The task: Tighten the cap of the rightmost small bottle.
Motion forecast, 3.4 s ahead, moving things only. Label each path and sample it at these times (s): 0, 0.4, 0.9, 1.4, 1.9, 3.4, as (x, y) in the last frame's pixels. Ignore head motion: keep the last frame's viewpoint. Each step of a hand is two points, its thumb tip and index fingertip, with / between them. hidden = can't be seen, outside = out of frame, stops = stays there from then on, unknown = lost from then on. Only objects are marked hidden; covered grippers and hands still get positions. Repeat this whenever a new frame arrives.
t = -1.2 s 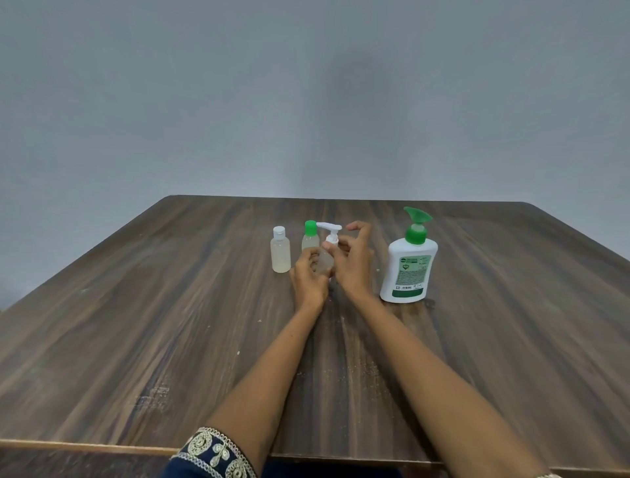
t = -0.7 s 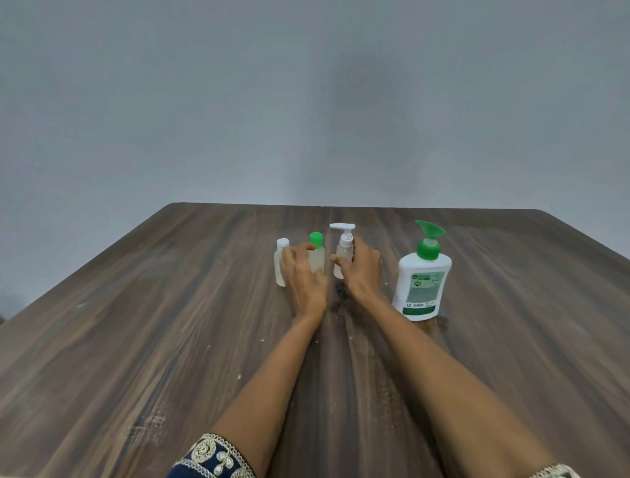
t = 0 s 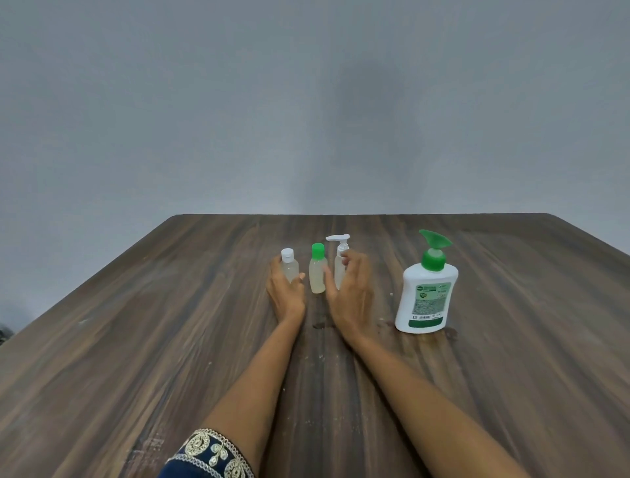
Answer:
large white soap bottle with green pump: (426, 294) (426, 294) (426, 294) (426, 294) (426, 294) (424, 271)
left hand: (300, 275)/(282, 259) (300, 282)/(282, 263) (300, 283)/(282, 260) (308, 282)/(274, 255) (309, 286)/(277, 257) (333, 288)/(310, 265)
right hand: (328, 264)/(342, 253) (307, 275)/(331, 250) (304, 281)/(327, 268) (332, 283)/(354, 254) (337, 283)/(353, 256) (389, 287)/(447, 268)

